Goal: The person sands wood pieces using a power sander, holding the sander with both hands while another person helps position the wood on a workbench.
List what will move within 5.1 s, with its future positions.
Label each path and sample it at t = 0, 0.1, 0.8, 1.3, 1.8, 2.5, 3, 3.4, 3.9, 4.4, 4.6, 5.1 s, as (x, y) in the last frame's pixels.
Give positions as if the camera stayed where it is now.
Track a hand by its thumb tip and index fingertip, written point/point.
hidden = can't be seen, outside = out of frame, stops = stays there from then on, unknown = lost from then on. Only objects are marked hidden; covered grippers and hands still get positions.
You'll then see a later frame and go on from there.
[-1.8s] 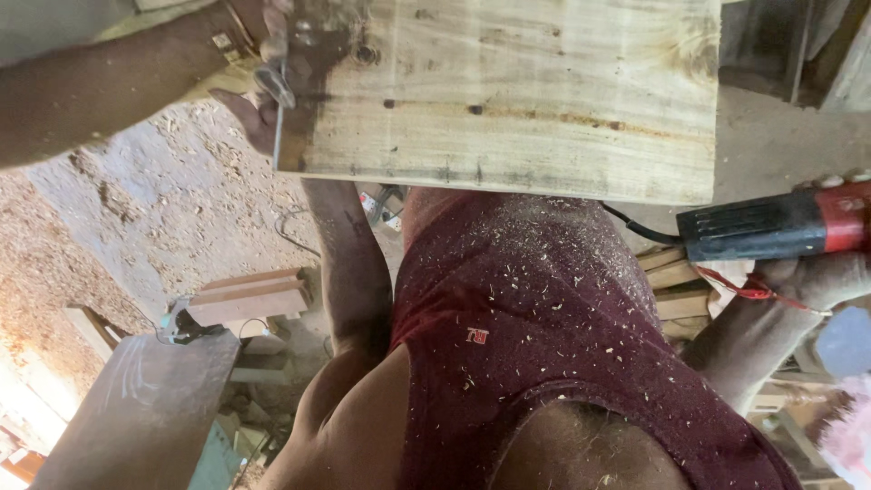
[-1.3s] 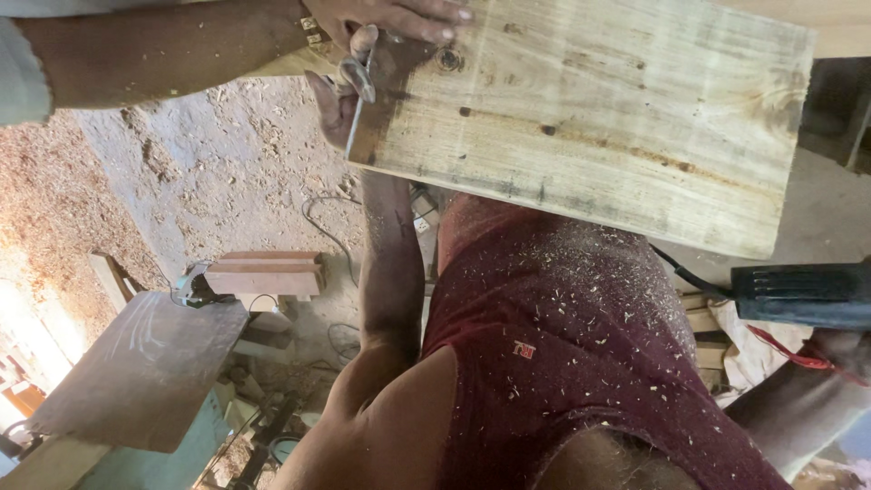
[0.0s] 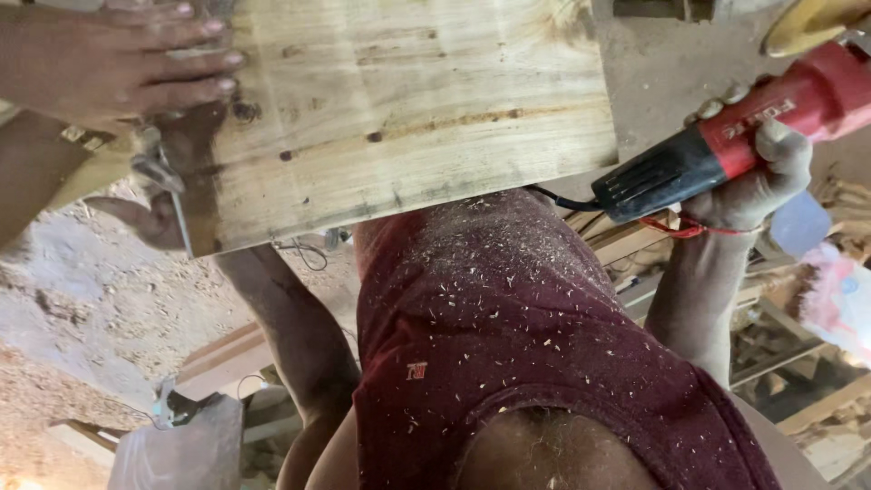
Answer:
red and black power sander: (769, 120) (774, 120) (764, 119) (742, 170) (782, 164) (748, 108) (602, 56) outside outside outside outside outside
wide knotted wooden board: (395, 88) (411, 86) (400, 79) (375, 115) outside outside outside stops
left hand: (180, 188)/(187, 135) (185, 190)/(193, 138) (182, 190)/(145, 120) (219, 151)/(183, 93) (296, 98)/(258, 85) (275, 65)/(249, 52) (393, 145)/(388, 124) (506, 155)/(463, 84) (434, 131)/(420, 105) (444, 65)/(449, 67) (419, 53)/(423, 55) (436, 31)/(437, 39)
right hand: (783, 132)/(774, 100) (775, 131)/(768, 98) (773, 133)/(762, 104) (794, 154)/(783, 129) (807, 156)/(795, 134) (739, 135)/(740, 84) (575, 96)/(572, 45) (445, 33)/outside (391, 15)/outside outside outside outside

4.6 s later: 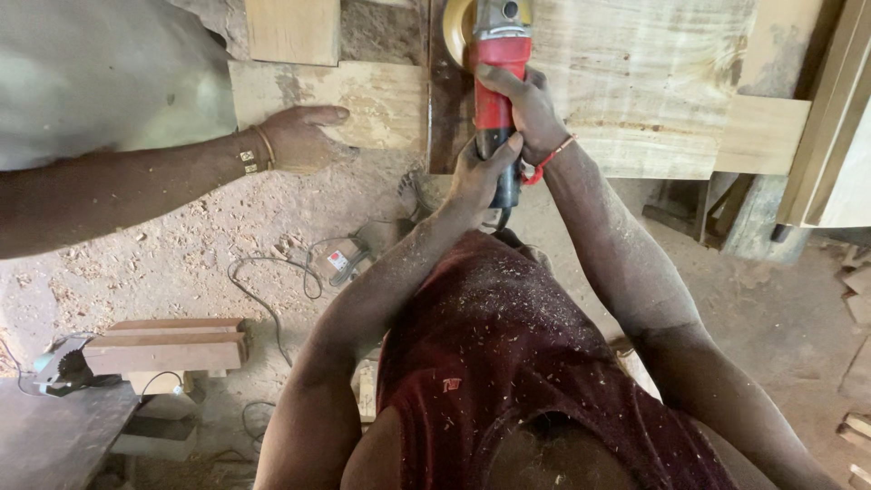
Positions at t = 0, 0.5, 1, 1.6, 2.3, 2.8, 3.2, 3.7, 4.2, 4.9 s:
red and black power sander: (499, 79) (519, 74) (515, 71) (507, 66) (529, 64) (495, 72) (531, 69) (540, 70) (531, 79) (521, 117)
left hand: (520, 142)/(513, 146) (537, 133)/(528, 139) (533, 126)/(527, 137) (525, 122)/(520, 129) (545, 123)/(541, 131) (514, 126)/(511, 131) (544, 124)/(538, 136) (553, 130)/(547, 136) (556, 149)/(535, 135) (551, 181)/(531, 162)
right hand: (486, 69)/(485, 76) (507, 61)/(504, 65) (502, 56)/(498, 65) (508, 34)/(492, 53) (535, 32)/(519, 44) (489, 42)/(479, 53) (530, 39)/(517, 47) (540, 41)/(526, 52) (527, 55)/(514, 65) (517, 95)/(508, 105)

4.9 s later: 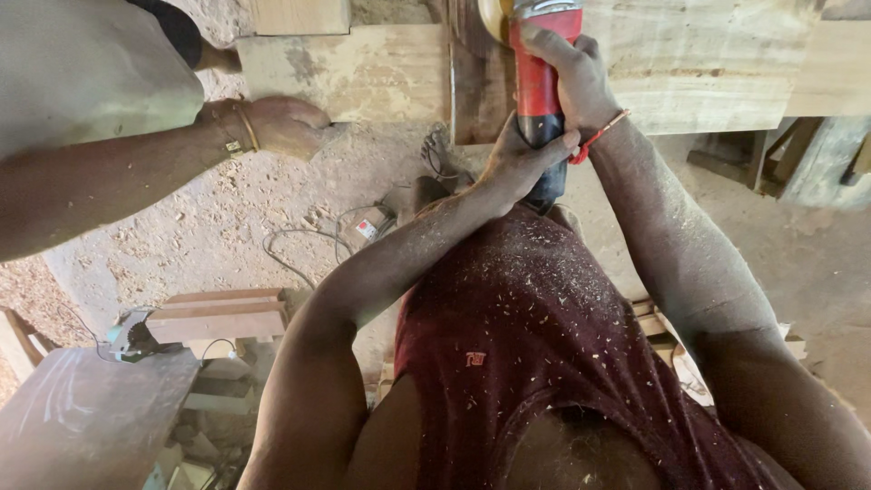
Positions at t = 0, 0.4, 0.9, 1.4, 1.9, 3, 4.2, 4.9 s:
red and black power sander: (540, 65) (508, 81) (519, 84) (528, 95) (541, 101) (477, 116) (690, 59) outside
left hand: (575, 139)/(553, 118) (552, 151)/(538, 122) (563, 157)/(550, 132) (563, 163)/(564, 151) (575, 169)/(573, 157) (510, 170)/(515, 158) (680, 111)/(669, 120) (699, 51)/(675, 66)
right hand: (534, 37)/(525, 51) (494, 65)/(488, 70) (506, 69)/(498, 72) (516, 82)/(508, 80) (528, 88)/(522, 87) (460, 109)/(475, 103) (710, 21)/(678, 46) outside

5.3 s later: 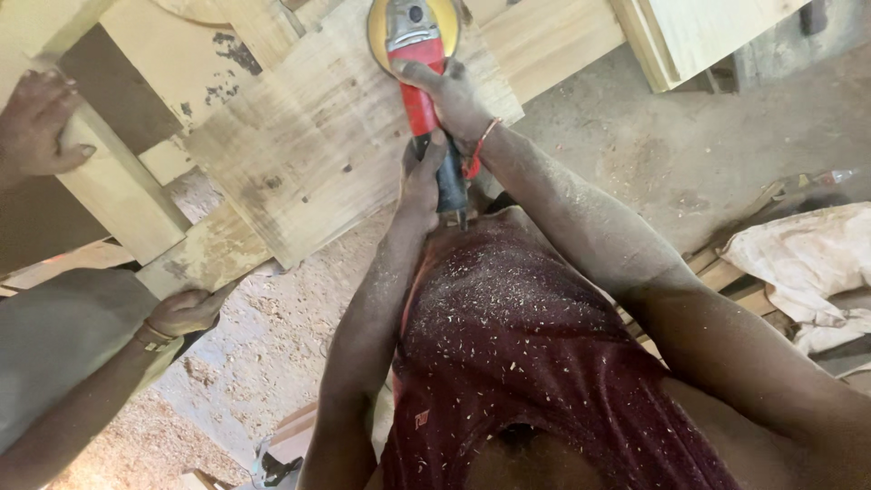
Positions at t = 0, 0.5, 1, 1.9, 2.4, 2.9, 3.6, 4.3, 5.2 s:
red and black power sander: (421, 84) (406, 89) (401, 94) (441, 93) (432, 97) (446, 100) (463, 114) (452, 121) (497, 114)
left hand: (438, 133)/(448, 136) (426, 137)/(432, 135) (421, 144)/(430, 147) (454, 144)/(455, 146) (448, 149)/(453, 153) (461, 155)/(455, 149) (472, 172)/(461, 160) (454, 178)/(447, 168) (499, 166)/(492, 166)
right hand: (399, 71)/(402, 75) (388, 77)/(395, 82) (382, 82)/(387, 82) (430, 76)/(433, 77) (417, 82)/(432, 78) (434, 86)/(443, 84) (456, 105)/(464, 96) (443, 110)/(453, 97) (491, 99)/(492, 90)

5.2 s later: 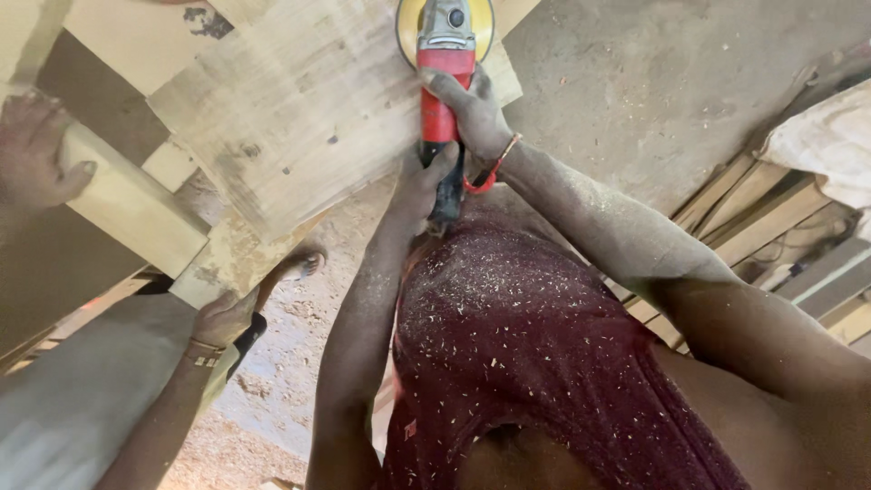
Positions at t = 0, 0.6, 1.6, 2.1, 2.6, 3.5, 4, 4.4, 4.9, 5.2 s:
red and black power sander: (442, 90) (485, 85) (492, 88) (494, 92) (490, 100) (500, 74) (510, 53) (421, 89) (376, 126) (364, 131)
left hand: (455, 145)/(456, 143) (484, 135)/(480, 134) (490, 146)/(485, 141) (490, 148)/(484, 146) (490, 156)/(483, 152) (506, 131)/(502, 133) (533, 79)/(528, 87) (458, 124)/(463, 124) (444, 156)/(429, 146) (429, 155)/(415, 149)
right hand: (427, 78)/(433, 65) (480, 66)/(470, 69) (489, 71)/(485, 68) (491, 72)/(486, 71) (485, 87)/(492, 76) (493, 54)/(492, 54) (508, 7)/(499, 14) (397, 75)/(400, 77) (348, 126)/(357, 131) (330, 134)/(341, 135)

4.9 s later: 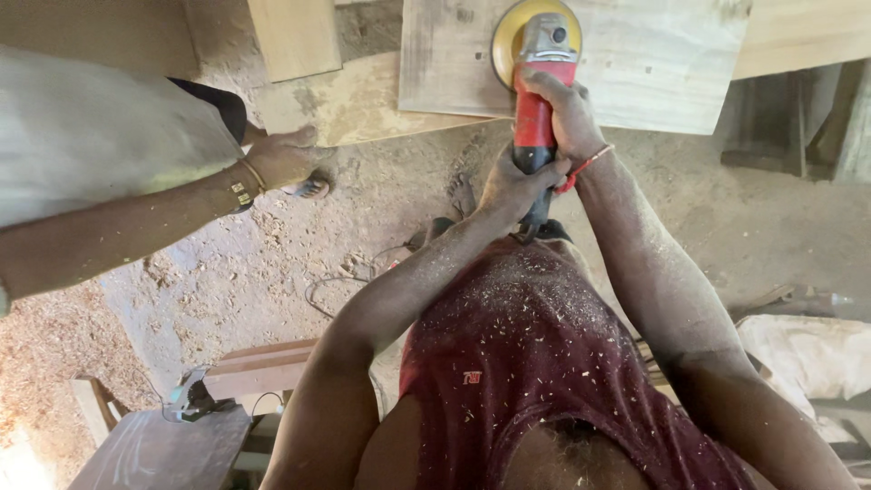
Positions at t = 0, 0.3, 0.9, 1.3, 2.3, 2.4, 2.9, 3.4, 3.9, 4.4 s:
red and black power sander: (538, 98) (518, 94) (499, 69) (492, 68) (471, 99) (476, 85) (471, 95) (482, 117) (496, 112) (467, 41)
left hand: (569, 164)/(547, 149) (551, 155)/(527, 142) (537, 125)/(518, 118) (536, 124)/(512, 118) (527, 148)/(503, 126) (527, 140)/(505, 122) (528, 147)/(503, 125) (528, 173)/(512, 152) (538, 166)/(520, 152) (525, 89)/(500, 82)
right hand: (531, 77)/(522, 88) (505, 71)/(501, 81) (480, 45)/(478, 53) (470, 44)/(473, 49) (445, 87)/(457, 70) (447, 69)/(453, 59) (441, 85)/(448, 61) (459, 96)/(462, 93) (473, 93)/(478, 92) (442, 24)/(472, 13)

